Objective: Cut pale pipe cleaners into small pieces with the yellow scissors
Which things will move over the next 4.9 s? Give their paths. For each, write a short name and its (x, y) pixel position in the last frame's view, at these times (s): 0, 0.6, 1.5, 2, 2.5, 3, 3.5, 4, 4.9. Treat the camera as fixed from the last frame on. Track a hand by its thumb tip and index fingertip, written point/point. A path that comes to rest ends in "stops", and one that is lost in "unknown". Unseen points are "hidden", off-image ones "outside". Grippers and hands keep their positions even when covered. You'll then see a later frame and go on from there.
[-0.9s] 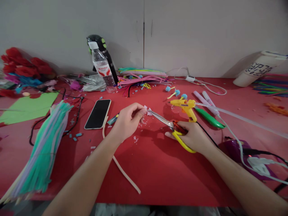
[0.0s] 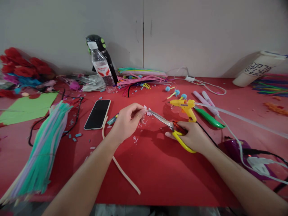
left hand: (146, 111)/(145, 114) (146, 111)/(145, 115) (146, 111)/(145, 115) (146, 111)/(145, 114) (145, 110)/(144, 115) (146, 109)/(143, 118) (146, 109)/(142, 118) stops

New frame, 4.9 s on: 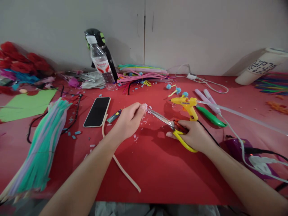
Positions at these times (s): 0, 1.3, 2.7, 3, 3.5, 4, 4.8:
small pale pipe cleaner piece: hidden (126, 127) (145, 105) (146, 104) (146, 105) (145, 105) (147, 109)
left hand: (146, 106)/(142, 117) (126, 127)/(123, 130) (145, 105)/(143, 108) (143, 103)/(143, 106) (145, 109)/(145, 106) (141, 109)/(143, 108) (148, 116)/(148, 118)

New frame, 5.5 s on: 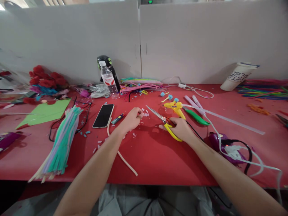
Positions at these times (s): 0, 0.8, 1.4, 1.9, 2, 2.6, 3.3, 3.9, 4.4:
left hand: (143, 114)/(143, 116) (144, 110)/(145, 113) (141, 108)/(141, 108) (141, 106)/(141, 112) (141, 106)/(141, 112) (141, 106)/(140, 116) (142, 107)/(140, 116) (140, 106)/(138, 115) (142, 108)/(139, 116)

